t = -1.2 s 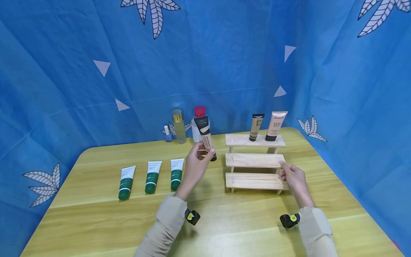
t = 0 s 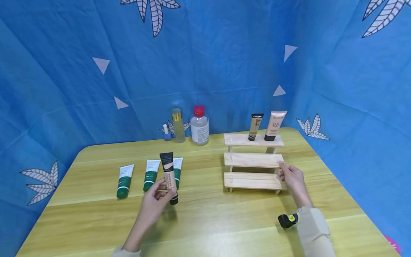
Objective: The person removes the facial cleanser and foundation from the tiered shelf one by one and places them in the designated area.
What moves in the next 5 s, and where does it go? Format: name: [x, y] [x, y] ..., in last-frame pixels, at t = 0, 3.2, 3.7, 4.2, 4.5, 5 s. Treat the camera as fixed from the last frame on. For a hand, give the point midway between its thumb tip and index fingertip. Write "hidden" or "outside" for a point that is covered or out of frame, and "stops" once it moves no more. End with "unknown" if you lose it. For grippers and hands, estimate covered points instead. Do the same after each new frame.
black and beige striped foundation tube: [170, 178] hidden hidden hidden [108, 229] [108, 229]

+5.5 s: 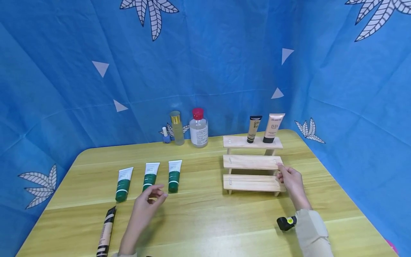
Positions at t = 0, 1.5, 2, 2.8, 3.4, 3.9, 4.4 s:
small tan foundation tube with black cap: [254, 129] [254, 129] [254, 129] [254, 129] [254, 129] [251, 130] [244, 133]
left hand: [168, 189] [236, 160] [244, 149] [249, 133] [252, 132] [252, 133] [246, 135]

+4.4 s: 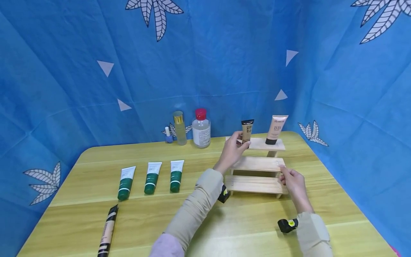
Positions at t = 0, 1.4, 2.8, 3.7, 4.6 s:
small tan foundation tube with black cap: [247, 134] [230, 150] [192, 182] [153, 207] [144, 221]
left hand: [248, 137] [233, 155] [195, 183] [154, 207] [146, 223]

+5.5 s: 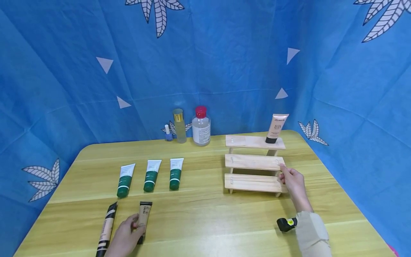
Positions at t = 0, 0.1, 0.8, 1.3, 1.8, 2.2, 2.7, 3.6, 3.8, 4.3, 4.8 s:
left hand: [144, 219] [143, 218] [154, 201] [196, 190] [213, 178] [226, 171] [240, 157] [260, 143] [262, 141] [267, 138] [270, 133]

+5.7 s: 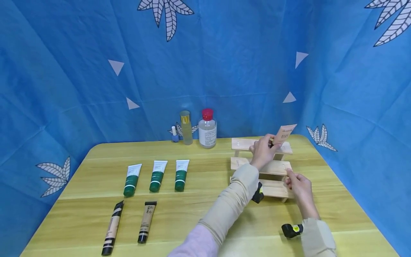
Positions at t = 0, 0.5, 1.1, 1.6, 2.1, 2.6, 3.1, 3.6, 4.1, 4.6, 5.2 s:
pink BB cream tube: [281, 137] [272, 138] [258, 149] [241, 157] [229, 169] [214, 180] [192, 199] [177, 211] [177, 215] stops
left hand: [279, 141] [273, 145] [261, 158] [245, 167] [233, 178] [218, 188] [195, 204] [178, 215] [178, 219] [175, 219] [173, 219]

